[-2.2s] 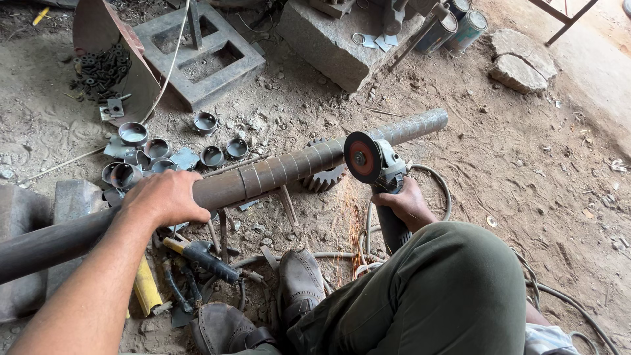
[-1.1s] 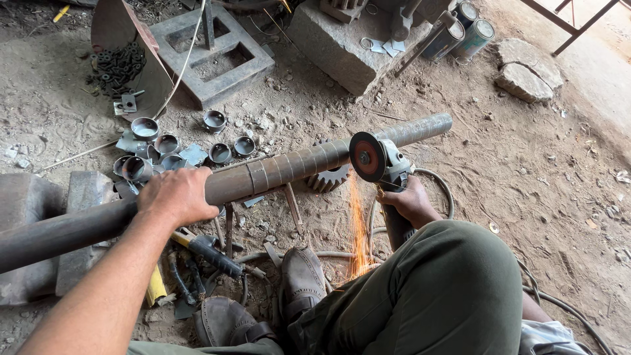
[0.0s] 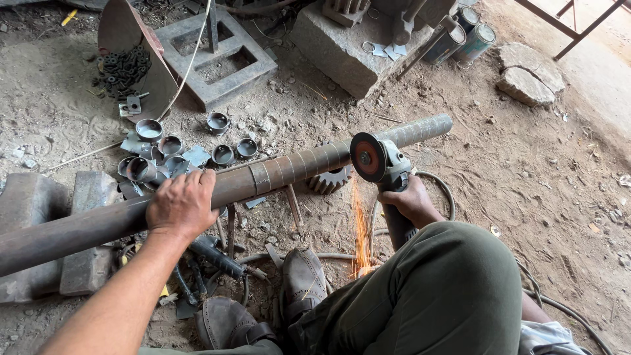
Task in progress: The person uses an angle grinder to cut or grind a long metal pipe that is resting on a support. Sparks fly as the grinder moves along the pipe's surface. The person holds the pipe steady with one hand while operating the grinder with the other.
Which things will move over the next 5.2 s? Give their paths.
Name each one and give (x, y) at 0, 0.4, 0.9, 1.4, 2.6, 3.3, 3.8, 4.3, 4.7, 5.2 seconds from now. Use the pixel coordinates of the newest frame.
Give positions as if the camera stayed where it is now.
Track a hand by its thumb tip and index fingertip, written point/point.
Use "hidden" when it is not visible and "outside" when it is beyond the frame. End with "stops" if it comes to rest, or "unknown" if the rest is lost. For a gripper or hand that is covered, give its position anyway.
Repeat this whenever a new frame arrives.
long rusty metal pipe: (245, 181) (241, 179) (239, 169) (242, 160) (245, 161) (247, 161) (245, 163) (247, 159) stops
angle grinder with red disc: (392, 175) (389, 171) (385, 160) (386, 151) (388, 150) (390, 148) (389, 150) (390, 146) stops
left hand: (218, 209)/(205, 176) (212, 208)/(203, 167) (215, 199)/(209, 160) (217, 189)/(204, 160) (220, 191)/(208, 159) (223, 188)/(209, 163) (220, 186)/(206, 163) (221, 185)/(211, 161) (216, 180)/(205, 163) (220, 179)/(205, 158)
right hand: (374, 193)/(381, 180) (371, 190)/(376, 176) (367, 179)/(374, 166) (368, 168)/(377, 155) (370, 169)/(377, 159) (371, 166)/(378, 157) (371, 169)/(376, 158) (372, 165)/(377, 157) stops

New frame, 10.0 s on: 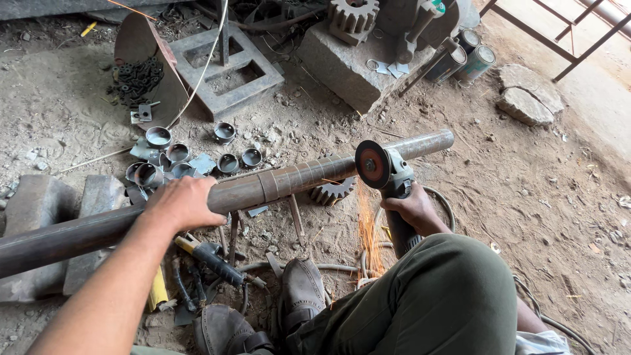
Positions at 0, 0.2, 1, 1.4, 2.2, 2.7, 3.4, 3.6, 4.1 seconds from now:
long rusty metal pipe: (249, 190) (249, 192) (248, 195) (246, 196) (244, 198) (245, 201) (243, 204) (242, 204) (237, 205)
angle grinder with red disc: (395, 182) (396, 184) (395, 188) (395, 190) (394, 191) (395, 194) (394, 196) stops
left hand: (225, 221)/(213, 191) (215, 219)/(208, 193) (218, 222)/(203, 195) (213, 226)/(211, 192) (212, 225)/(199, 195) (202, 227)/(200, 207) (209, 234)/(199, 204) (207, 235)/(199, 201) (204, 236)/(190, 209)
right hand: (377, 200)/(386, 190) (378, 202)/(388, 192) (376, 205)/(382, 200) (376, 209)/(382, 199) (377, 212)/(381, 205) (377, 213)/(384, 202) (376, 215)/(386, 206) (375, 216)/(382, 208) (371, 218)/(379, 211)

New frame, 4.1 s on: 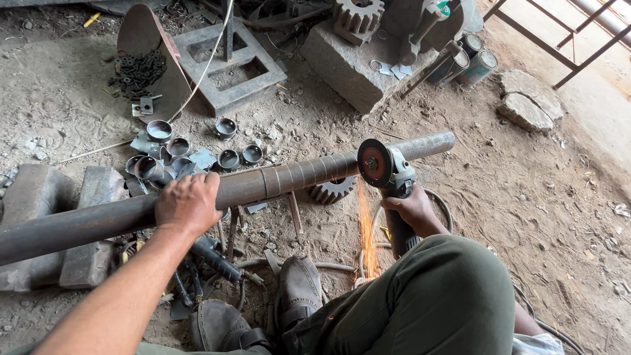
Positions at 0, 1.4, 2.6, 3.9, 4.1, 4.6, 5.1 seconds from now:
long rusty metal pipe: (251, 185) (242, 187) (240, 191) (240, 186) stops
angle grinder with red disc: (397, 181) (390, 182) (394, 194) (379, 193) stops
right hand: (379, 200)/(386, 196) (371, 201)/(376, 193) (372, 208)/(377, 201) (356, 210)/(362, 198) (356, 209)/(363, 196) stops

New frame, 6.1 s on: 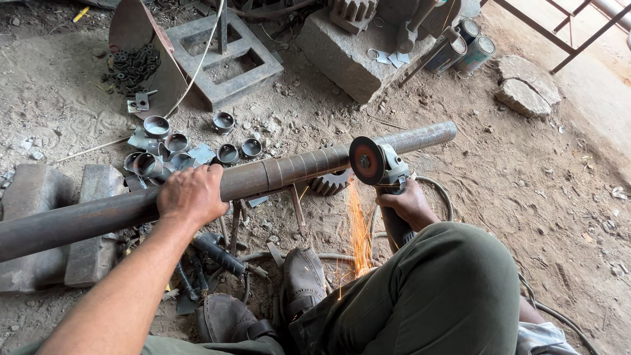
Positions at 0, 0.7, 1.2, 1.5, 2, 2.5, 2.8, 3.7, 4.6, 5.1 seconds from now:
angle grinder with red disc: (390, 178) (391, 176) (389, 173) (389, 173) (390, 171) (390, 171) (389, 169) stops
right hand: (370, 195)/(375, 183) (369, 193)/(375, 182) (369, 190)/(377, 178) (369, 189)/(374, 179) (371, 189)/(375, 181) (370, 187)/(375, 177) (369, 187)/(376, 178) (371, 186)/(378, 177) (371, 183)/(375, 176) (371, 181)/(376, 173)

